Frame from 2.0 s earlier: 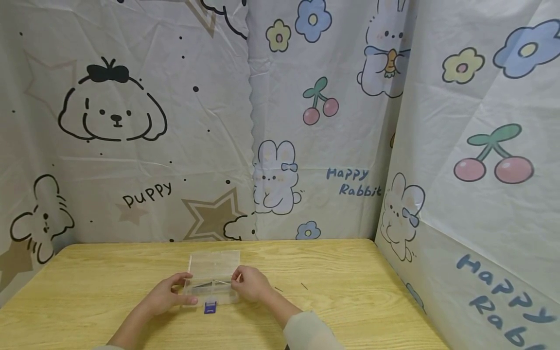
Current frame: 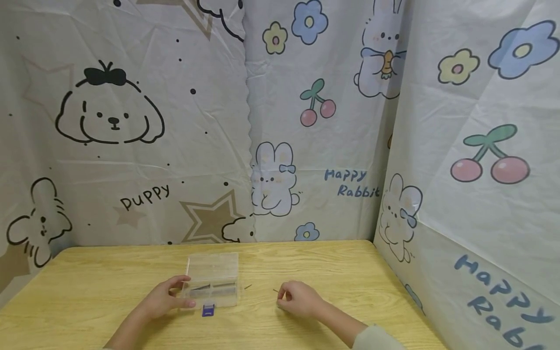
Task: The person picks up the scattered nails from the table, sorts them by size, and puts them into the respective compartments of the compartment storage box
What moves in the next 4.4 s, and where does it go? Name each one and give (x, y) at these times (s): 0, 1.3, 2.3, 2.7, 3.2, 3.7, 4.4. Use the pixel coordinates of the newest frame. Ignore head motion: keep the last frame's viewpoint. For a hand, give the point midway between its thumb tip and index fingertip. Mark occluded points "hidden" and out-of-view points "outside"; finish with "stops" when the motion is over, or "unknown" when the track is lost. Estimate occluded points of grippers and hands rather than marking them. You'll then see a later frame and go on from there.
long steel nail: hidden (287, 312) (276, 306) (271, 302) (264, 296) (259, 292) (250, 290)
right hand: (278, 299) (296, 308) (286, 302) (281, 299) (275, 293) (270, 290) (261, 288)

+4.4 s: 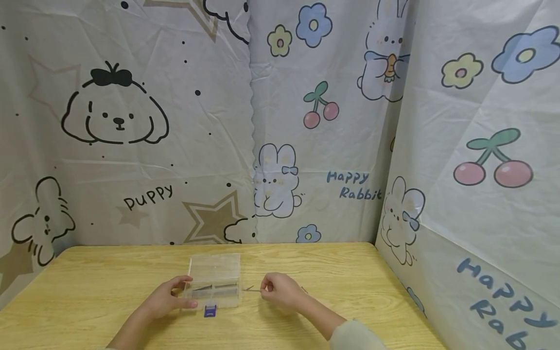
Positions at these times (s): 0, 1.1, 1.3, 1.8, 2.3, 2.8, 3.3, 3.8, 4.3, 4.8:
long steel nail: (252, 291) (235, 286) (232, 284) (224, 285) (223, 285) (222, 283) (219, 283) (221, 282) (222, 282) (223, 286)
right hand: (263, 289) (246, 283) (243, 283) (235, 283) stops

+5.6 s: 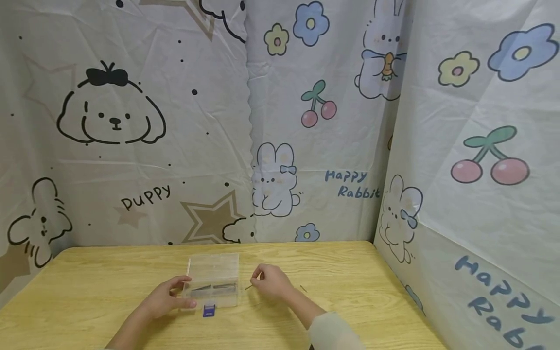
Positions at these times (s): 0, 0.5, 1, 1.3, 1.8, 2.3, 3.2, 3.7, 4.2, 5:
short thin nail: (303, 288) (303, 288) (303, 288) (303, 288) (303, 288) (302, 287) (297, 284) (289, 282) (279, 283) (260, 285)
right hand: (253, 278) (271, 278) (291, 280) (305, 283) (305, 288) (305, 287) (301, 284) (293, 284) (283, 284) (266, 285)

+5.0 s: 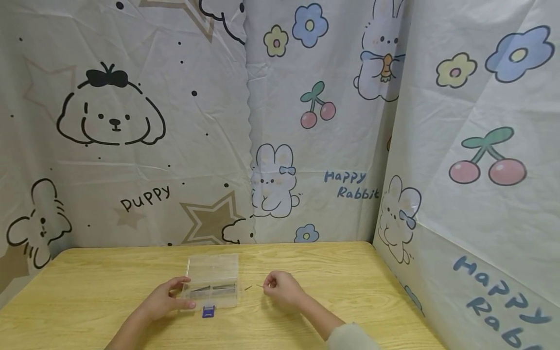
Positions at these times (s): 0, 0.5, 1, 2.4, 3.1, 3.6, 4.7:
short thin nail: (260, 286) (249, 288) (238, 291) (221, 291) (217, 294) (217, 294) hidden
right hand: (266, 286) (254, 288) (244, 292) (227, 293) (225, 293) (224, 293) (258, 284)

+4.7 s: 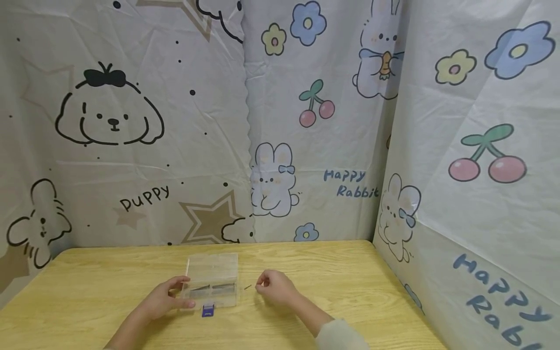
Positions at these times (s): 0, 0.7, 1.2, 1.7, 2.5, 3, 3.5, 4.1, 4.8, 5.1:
short thin nail: (276, 291) (276, 291) (276, 291) (275, 291) (270, 290) (262, 288) (258, 290) (251, 289) (241, 289) (237, 291)
right hand: (257, 283) (280, 286) (279, 290) (278, 290) (275, 290) (268, 290) (263, 289) (257, 288) (247, 289) (243, 290)

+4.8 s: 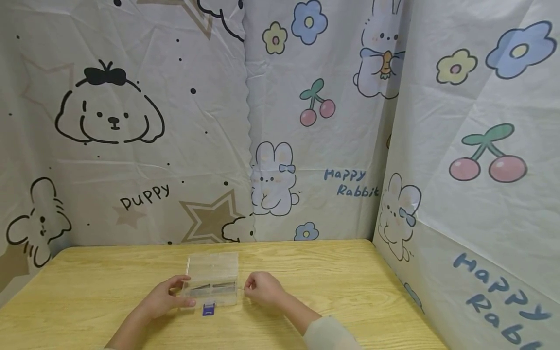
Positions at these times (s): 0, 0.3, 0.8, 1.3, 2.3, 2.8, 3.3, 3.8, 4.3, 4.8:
short thin nail: (242, 288) (237, 290) (231, 291) (226, 294) stops
right hand: (248, 288) (244, 289) (238, 289) (233, 293) (232, 291) (238, 285) (251, 281) (255, 280) (251, 282) (252, 283)

